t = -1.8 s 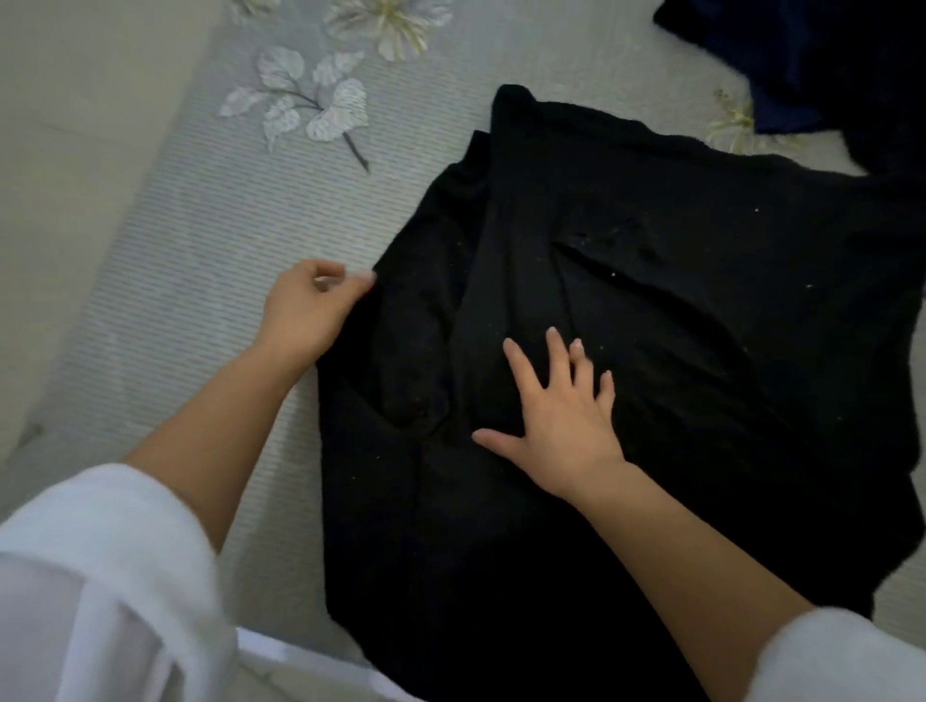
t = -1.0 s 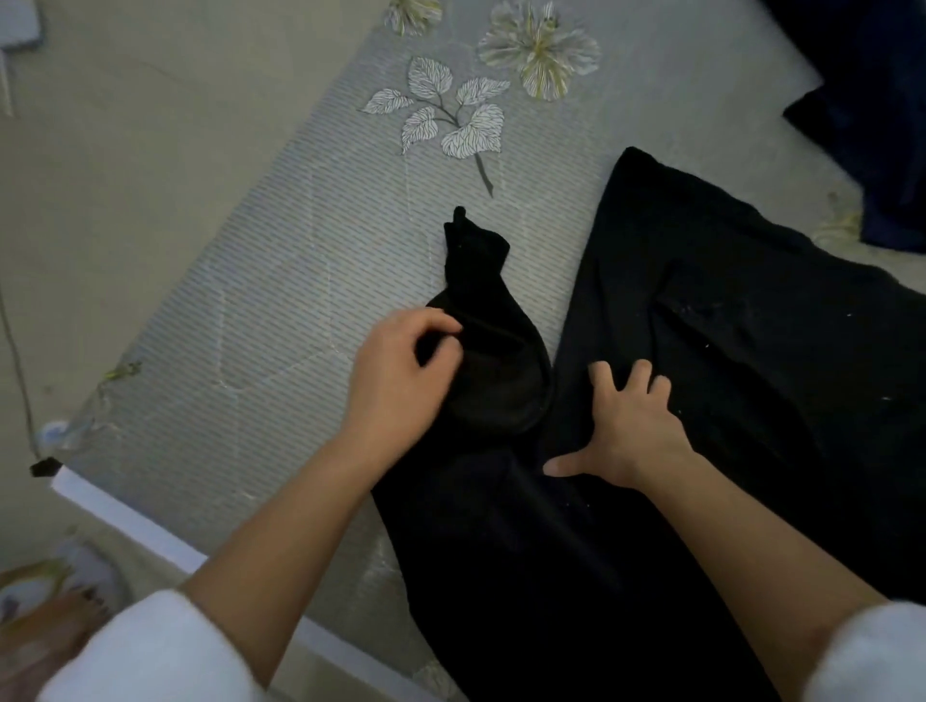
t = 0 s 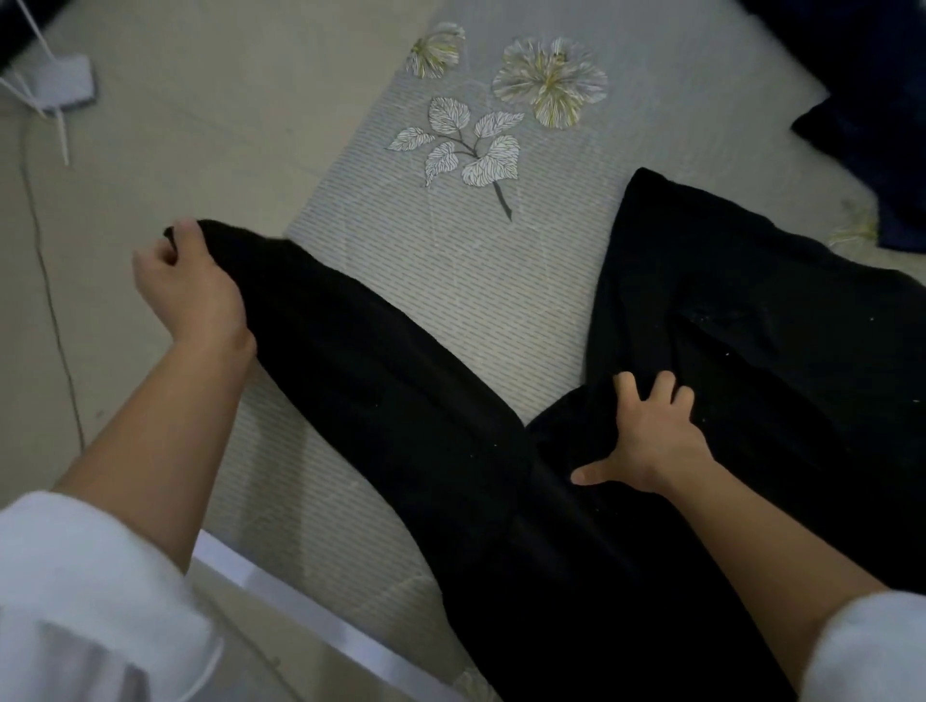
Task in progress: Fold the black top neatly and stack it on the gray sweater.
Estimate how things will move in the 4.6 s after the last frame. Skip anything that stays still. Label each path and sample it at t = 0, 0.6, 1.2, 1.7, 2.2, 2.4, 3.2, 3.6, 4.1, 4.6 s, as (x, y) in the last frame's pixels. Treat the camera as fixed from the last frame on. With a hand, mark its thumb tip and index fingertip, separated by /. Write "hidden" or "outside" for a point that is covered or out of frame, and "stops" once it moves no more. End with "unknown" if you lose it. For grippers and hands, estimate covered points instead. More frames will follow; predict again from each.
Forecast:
plain black long-sleeved top: (702, 485) (760, 489) (804, 510) (773, 504) (777, 522) (753, 506) (797, 700) outside (782, 570) (753, 541)
left hand: (181, 223)/(191, 251) (767, 610)/(789, 527) (546, 575)/(563, 479) (641, 640)/(616, 568) (610, 614)/(598, 520) outside/(592, 657) outside outside/(641, 693) (654, 384)/(675, 386) (706, 541)/(710, 474)
right hand: (570, 481)/(618, 373) (801, 546)/(798, 499) outside (920, 499)/outside outside outside outside outside outside (836, 573)/(844, 507)

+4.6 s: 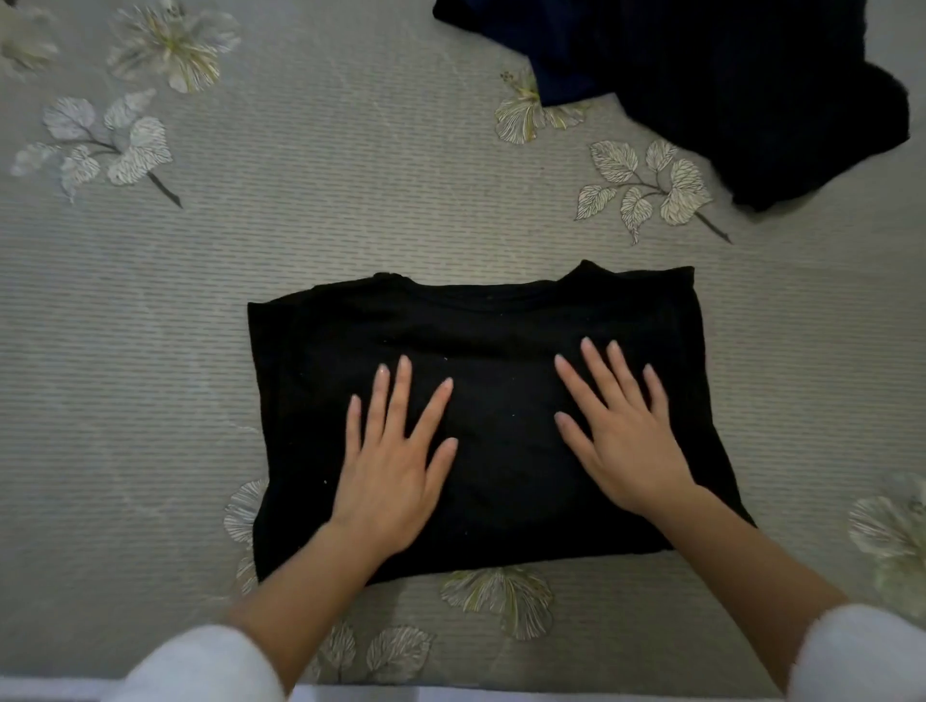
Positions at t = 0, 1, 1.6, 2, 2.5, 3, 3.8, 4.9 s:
plain black long-sleeved top: (492, 420) (493, 444) (359, 454) (325, 471) (353, 451) (341, 492) (323, 487) (344, 534)
left hand: (447, 439)/(439, 377) (542, 479)/(517, 418) (239, 485)/(305, 463) (289, 487)/(283, 450) (302, 533)/(260, 481) (192, 461)/(101, 436) (274, 564)/(229, 543) (251, 570)/(256, 548)
right hand: (561, 415)/(563, 354) (663, 433)/(633, 410) (287, 510)/(296, 429) (425, 418)/(412, 406) (458, 447)/(476, 422) (415, 563)/(417, 606) (326, 483)/(325, 405) (479, 446)/(485, 421)

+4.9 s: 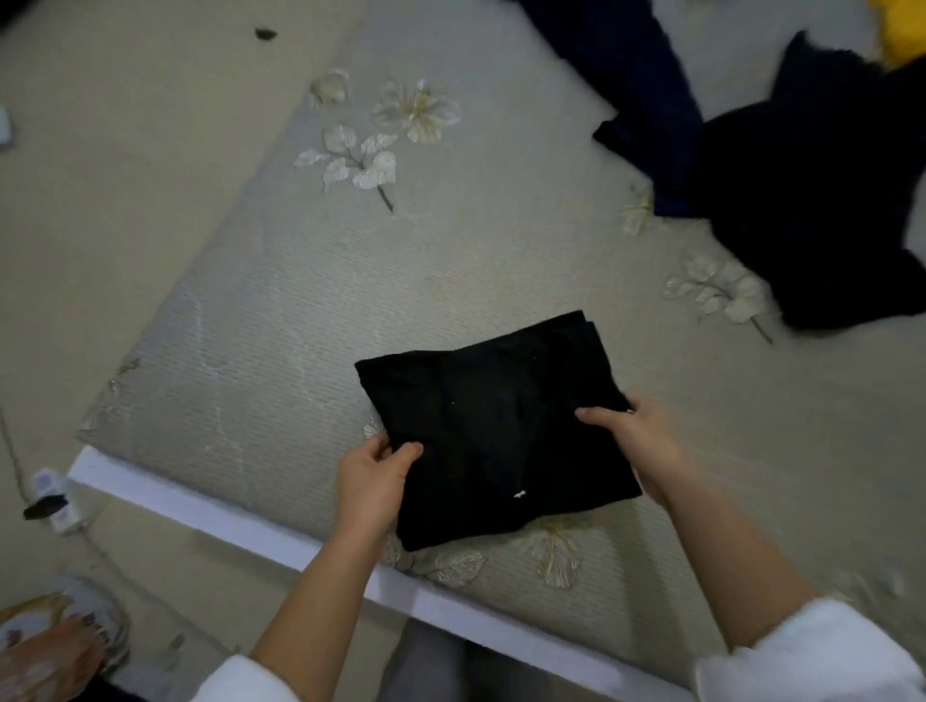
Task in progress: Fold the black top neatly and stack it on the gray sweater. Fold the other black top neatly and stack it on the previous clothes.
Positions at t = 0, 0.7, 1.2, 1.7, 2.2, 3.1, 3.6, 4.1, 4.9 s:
plain black long-sleeved top: (499, 427) hidden hidden hidden outside outside hidden hidden hidden
black top with tan collar lining: (825, 195) (825, 195) (825, 195) (825, 195) (825, 195) (825, 195) (825, 195) (825, 195) (800, 271)
left hand: (417, 443)/(419, 433) outside outside outside outside outside outside (727, 357)/(703, 316) (707, 400)/(696, 345)
right hand: (577, 414)/(582, 401) outside outside outside outside outside outside (837, 382)/(862, 342) (773, 396)/(769, 405)

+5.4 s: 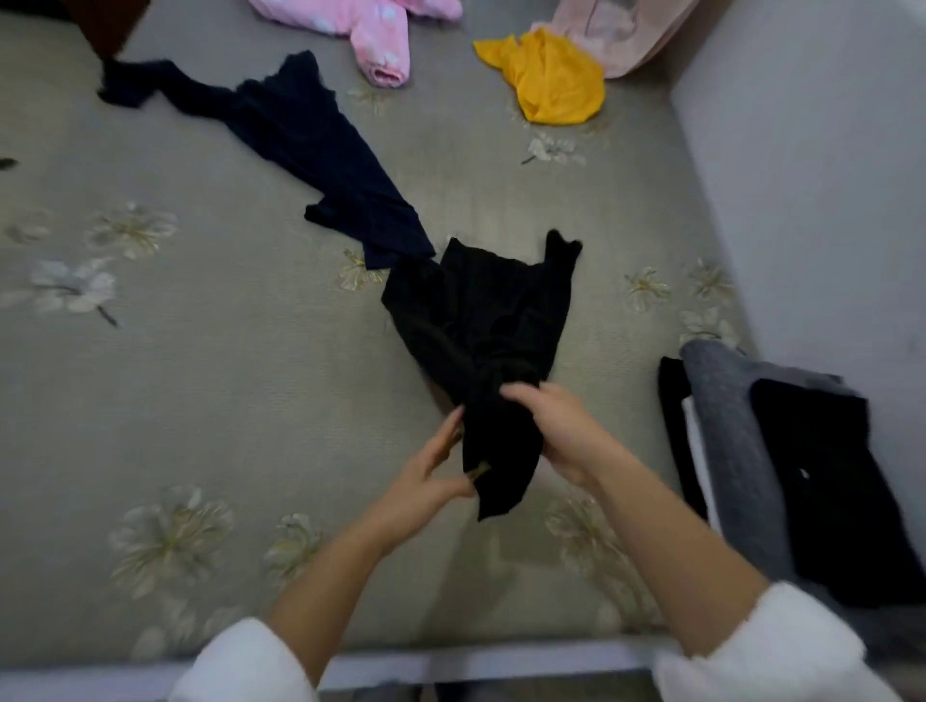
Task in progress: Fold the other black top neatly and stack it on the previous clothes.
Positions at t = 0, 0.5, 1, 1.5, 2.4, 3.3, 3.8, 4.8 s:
black top with tan collar lining: (489, 340) (603, 335) (634, 282) (648, 252) (671, 339) (728, 286) (533, 285) (424, 366)
left hand: (479, 482)/(468, 401) (509, 400)/(530, 379) (612, 202)/(596, 66) outside (708, 256)/(621, 220) outside (333, 41)/(340, 62) (277, 433)/(296, 419)
right hand: (495, 387)/(485, 391) (770, 172)/(768, 176) outside outside outside outside (872, 124)/(888, 152) (551, 468)/(541, 448)

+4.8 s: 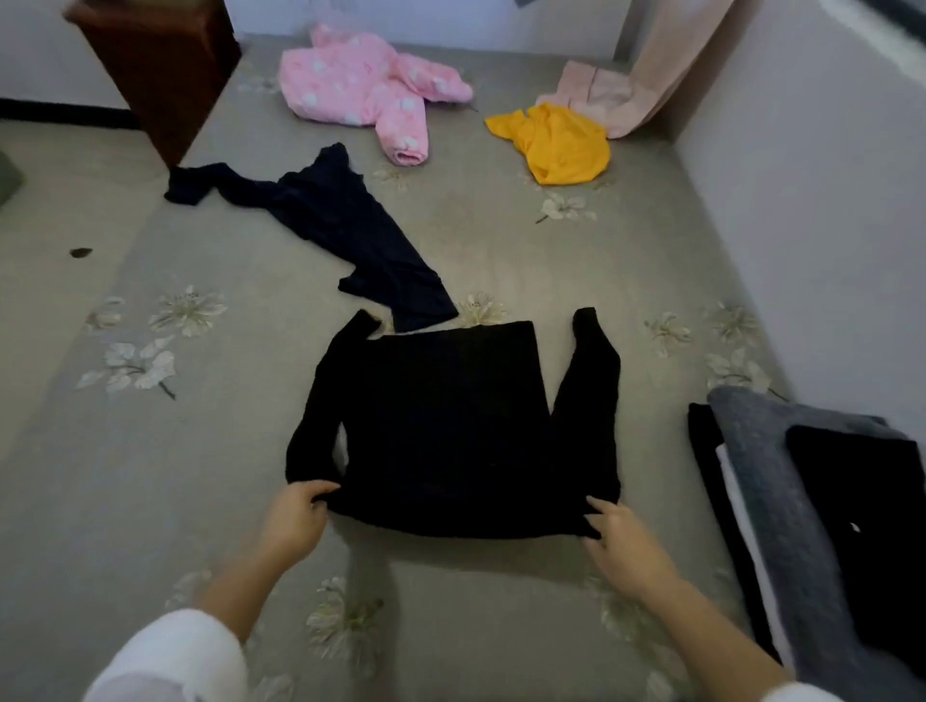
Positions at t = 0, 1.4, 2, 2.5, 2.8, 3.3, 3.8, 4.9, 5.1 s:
black top with tan collar lining: (451, 434) (447, 500) (450, 497) (462, 500) (459, 503) (466, 495) (463, 475) (457, 449) (455, 439)
left hand: (318, 502)/(334, 487) (382, 635)/(376, 627) (369, 654)/(362, 663) outside/(385, 652) (402, 649)/(384, 645) (362, 572)/(327, 570) (369, 397)/(366, 387) (388, 367)/(375, 359) (374, 354)/(361, 356)
right hand: (581, 531)/(570, 509) (480, 642)/(509, 635) (518, 602)/(525, 606) (528, 679)/(522, 646) (542, 582)/(553, 574) (620, 575)/(633, 576) (500, 380)/(502, 374) (510, 331)/(516, 334) (516, 315)/(521, 317)

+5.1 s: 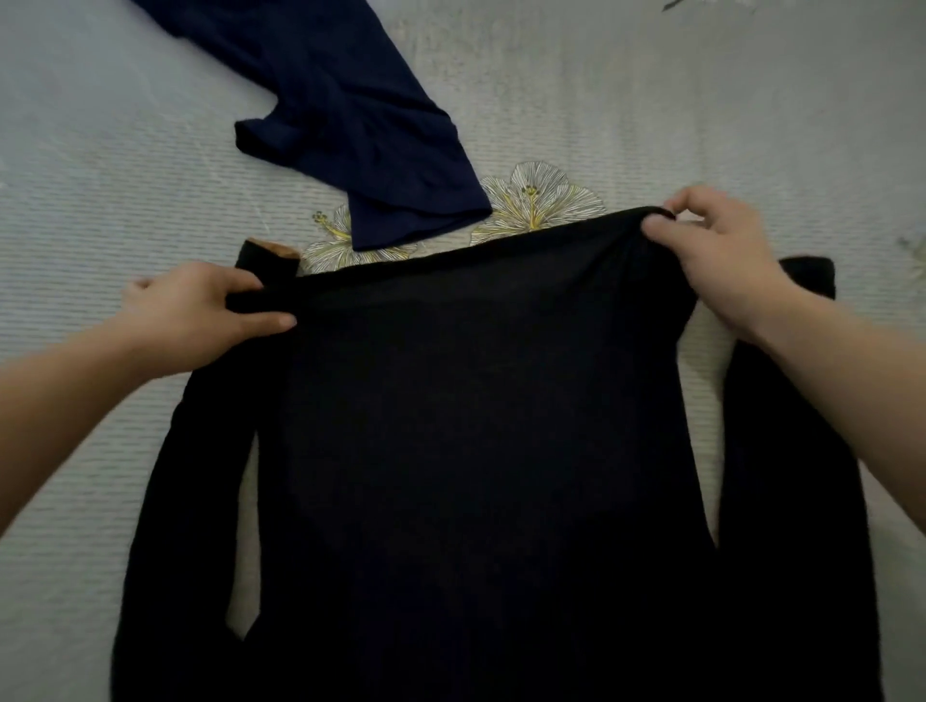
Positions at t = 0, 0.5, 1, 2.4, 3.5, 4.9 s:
black top with tan collar lining: (477, 521) (485, 508) (483, 501) (475, 618) (489, 602) (447, 566)
left hand: (299, 304)/(272, 308) (240, 242)/(234, 232) (313, 234)/(294, 207) outside (435, 432)/(396, 423) (198, 421)/(184, 404)
right hand: (642, 218)/(660, 225) (725, 241)/(723, 227) (673, 238)/(689, 237) outside outside (333, 592)/(351, 491)

